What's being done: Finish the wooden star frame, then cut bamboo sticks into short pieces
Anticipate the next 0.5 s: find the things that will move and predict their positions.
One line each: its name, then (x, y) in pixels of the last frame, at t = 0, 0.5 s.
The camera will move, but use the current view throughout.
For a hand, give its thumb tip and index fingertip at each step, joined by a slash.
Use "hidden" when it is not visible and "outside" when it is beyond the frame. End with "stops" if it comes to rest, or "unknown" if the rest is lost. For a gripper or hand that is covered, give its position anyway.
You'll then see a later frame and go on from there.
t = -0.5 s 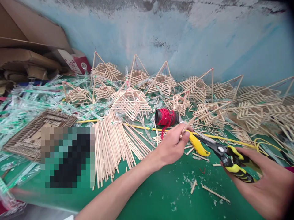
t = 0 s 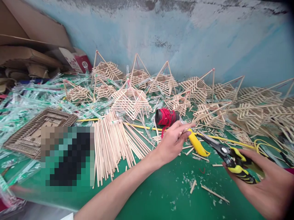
long bamboo stick: (198, 123) (204, 125)

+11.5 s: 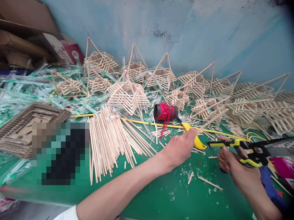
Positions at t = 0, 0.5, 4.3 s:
yellow and black snips: (250, 151) (255, 158) hidden
long bamboo stick: (211, 122) (215, 123) (216, 127)
right hand: (217, 148)/(221, 147) (218, 156)/(229, 166) unknown

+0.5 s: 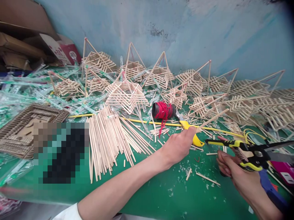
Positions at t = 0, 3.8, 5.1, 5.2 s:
yellow and black snips: (250, 153) hidden (222, 146) (223, 148)
long bamboo stick: (211, 120) (213, 125) (212, 132) (212, 133)
left hand: (186, 139)/(194, 135) (186, 141)/(195, 135) (208, 145)/(207, 151) (209, 146)/(207, 152)

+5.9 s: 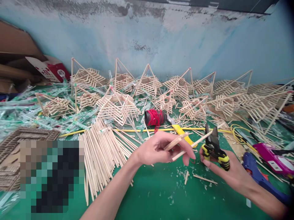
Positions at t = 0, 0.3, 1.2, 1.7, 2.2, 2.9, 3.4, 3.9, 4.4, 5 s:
yellow and black snips: (214, 151) (211, 153) (207, 147) (207, 146) (193, 136) (220, 142) (230, 150) (243, 154) stops
bunch of short bamboo pieces: (175, 143) (192, 135) (207, 138) (209, 142) (220, 146) (179, 137) (156, 125) (145, 152) (164, 116) (174, 123)
long bamboo stick: (193, 145) (193, 153) hidden hidden hidden hidden hidden hidden hidden hidden
left hand: (185, 161)/(193, 160) (203, 143)/(194, 139) (183, 141)/(188, 142) (186, 148)/(190, 147) (194, 150)/(198, 148) (197, 139)/(188, 138) (167, 123)/(169, 125) (139, 151)/(142, 153) (177, 119)/(177, 123) (184, 126)/(183, 127)
right hand: (202, 159)/(202, 158) (202, 164)/(204, 163) (195, 157)/(198, 157) (196, 154)/(195, 156) (192, 151)/(191, 154) (206, 148)/(204, 149) (212, 151)/(210, 152) (221, 152)/(220, 157) stops

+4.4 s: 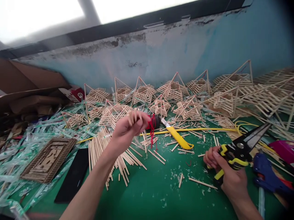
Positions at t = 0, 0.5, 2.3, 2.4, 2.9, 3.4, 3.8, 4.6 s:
yellow and black snips: (238, 153) (238, 153) hidden hidden (243, 168) stops
bunch of short bamboo pieces: (134, 119) (157, 125) (162, 129) (160, 130) (157, 126) (158, 129) (158, 129) (161, 130)
left hand: (144, 120)/(149, 124) (165, 127)/(166, 127) (169, 130)/(172, 129) (169, 130)/(169, 125) (166, 127)/(172, 128) (165, 126)/(168, 132) (166, 128)/(169, 133) (168, 131)/(173, 135)

